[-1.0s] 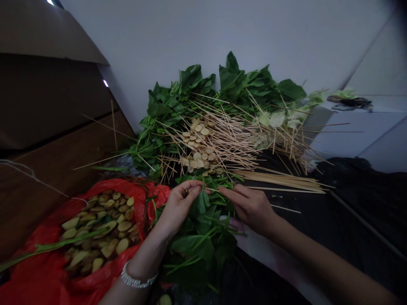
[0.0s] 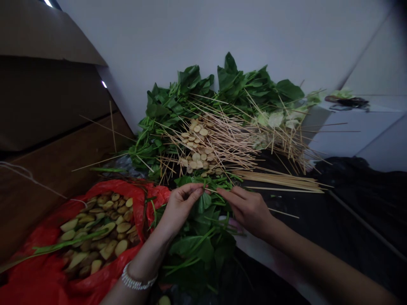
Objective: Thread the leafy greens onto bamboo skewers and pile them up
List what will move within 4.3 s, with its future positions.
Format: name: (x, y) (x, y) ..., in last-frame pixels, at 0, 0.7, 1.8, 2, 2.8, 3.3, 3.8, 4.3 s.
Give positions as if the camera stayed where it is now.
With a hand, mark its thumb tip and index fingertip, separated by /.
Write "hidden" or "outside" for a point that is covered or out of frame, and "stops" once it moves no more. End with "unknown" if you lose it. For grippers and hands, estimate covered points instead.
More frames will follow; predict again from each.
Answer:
bamboo skewer: (215, 191) (216, 198) (246, 172) (238, 175) (218, 190) (217, 192) (216, 195) (215, 198)
leafy green stem: (203, 202) (210, 213) (254, 217) (256, 222) (216, 208) (216, 209) (216, 212) (216, 214)
leafy green stem: hidden hidden hidden (193, 193) (195, 212) (196, 211) (196, 214) (200, 218)
left hand: (207, 189)/(207, 186) (216, 199)/(212, 197) (214, 205)/(215, 206) (197, 187)/(199, 185) (203, 190)/(204, 182) (204, 190)/(205, 183) (206, 194)/(202, 190) (213, 200)/(211, 197)
right hand: (229, 199)/(216, 191) (222, 204)/(214, 203) (248, 178)/(245, 179) (241, 185)/(237, 184) (228, 196)/(219, 192) (226, 199)/(217, 195) (226, 202)/(215, 197) (222, 205)/(213, 201)

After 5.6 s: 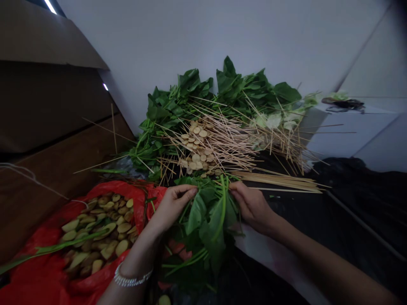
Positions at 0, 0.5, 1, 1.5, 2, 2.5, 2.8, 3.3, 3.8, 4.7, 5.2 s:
bamboo skewer: (228, 186) (214, 194) (214, 195) (214, 195) (213, 195) (214, 195) (214, 197) (230, 179) (261, 162) (233, 181) (217, 194)
leafy green stem: (218, 222) (203, 220) (202, 220) (201, 219) (201, 217) (201, 216) (201, 216) (213, 201) (248, 185) hidden hidden
left hand: (200, 190)/(201, 192) (200, 190)/(198, 186) (202, 192)/(200, 188) (202, 191)/(199, 187) (202, 191)/(199, 187) (202, 191)/(200, 188) (204, 193)/(201, 190) (206, 189)/(211, 190) (222, 215)/(230, 207) (201, 187)/(203, 184) (202, 189)/(203, 186)
right hand: (234, 193)/(228, 196) (224, 200)/(218, 202) (224, 201)/(217, 202) (223, 202)/(216, 204) (223, 201)/(217, 205) (223, 201)/(216, 203) (222, 202)/(216, 205) (234, 188)/(228, 191) (258, 162)/(254, 169) (235, 186)/(231, 192) (224, 199)/(221, 205)

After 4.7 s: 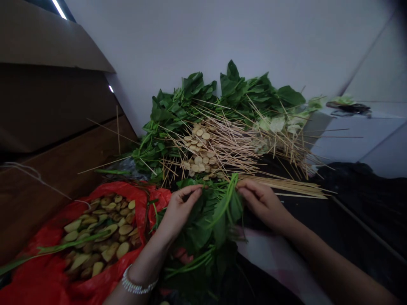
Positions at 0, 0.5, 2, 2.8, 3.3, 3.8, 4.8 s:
bamboo skewer: (237, 185) (220, 198) (219, 201) (222, 195) (252, 171) (247, 174) (231, 191)
left hand: (204, 190)/(205, 187) (205, 192)/(205, 189) (207, 194)/(207, 191) (207, 191)/(208, 189) (234, 231)/(228, 229) (237, 230)/(231, 228) (202, 190)/(199, 183)
right hand: (239, 189)/(235, 196) (227, 203)/(224, 208) (225, 205)/(222, 212) (228, 200)/(224, 205) (253, 174)/(248, 177) (248, 179)/(243, 182) (234, 196)/(231, 202)

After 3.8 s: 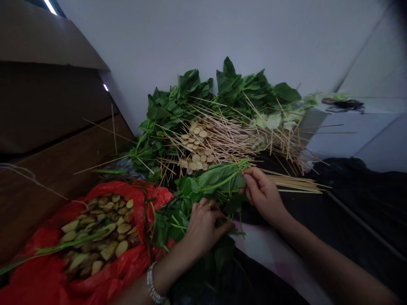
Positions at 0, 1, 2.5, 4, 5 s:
bamboo skewer: (244, 171) (228, 188) (218, 198) (257, 161) (253, 171)
leafy green stem: hidden (196, 192) (197, 213) hidden hidden
left hand: (234, 225)/(229, 224) (199, 187)/(196, 181) (207, 194)/(205, 191) (216, 211)/(214, 206) (190, 180)/(187, 175)
right hand: (244, 175)/(240, 179) (231, 192)/(228, 198) (223, 201)/(220, 209) (255, 165)/(252, 172) (250, 172)/(250, 181)

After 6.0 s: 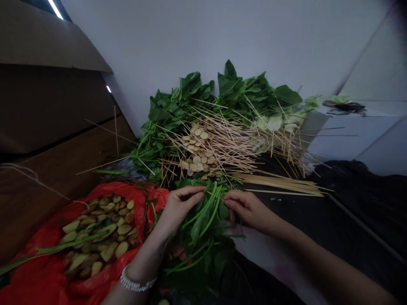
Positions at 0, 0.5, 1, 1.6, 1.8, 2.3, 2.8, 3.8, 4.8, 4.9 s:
bamboo skewer: (219, 198) (219, 200) (219, 200) (218, 202) (228, 188) (256, 165) (251, 168) (246, 171) stops
left hand: (206, 194)/(205, 189) (207, 196)/(205, 190) (206, 193)/(204, 191) (210, 197)/(208, 195) (192, 182)/(196, 183) (209, 204)/(210, 205) (210, 210)/(211, 213) (204, 205)/(215, 203) (209, 210)/(215, 210) (210, 210)/(216, 210)
right hand: (224, 202)/(224, 210) (224, 203)/(224, 213) (223, 203)/(222, 213) (222, 205)/(221, 215) (231, 191)/(230, 199) (254, 167)/(252, 174) (250, 171)/(249, 179) (246, 175)/(244, 181) stops

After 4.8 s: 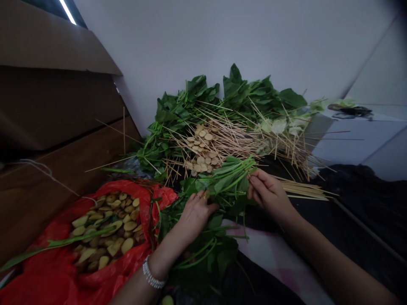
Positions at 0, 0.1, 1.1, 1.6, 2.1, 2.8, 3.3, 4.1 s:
bamboo skewer: (250, 173) (250, 173) (252, 177) (228, 200) (228, 199) (228, 200) (227, 200) (226, 203)
leafy green stem: hidden hidden (194, 197) (205, 211) (205, 211) (205, 212) (206, 211) (206, 216)
left hand: (212, 210)/(218, 210) (213, 210)/(219, 211) (199, 184)/(200, 177) (212, 197)/(213, 192) (210, 194)/(213, 193) (212, 196)/(214, 194) (213, 196)/(218, 198) (217, 199)/(212, 210)
right hand: (249, 176)/(248, 183) (249, 176)/(248, 183) (250, 182)/(249, 190) (230, 206)/(231, 213) (231, 204)/(232, 212) (231, 205)/(232, 213) stops

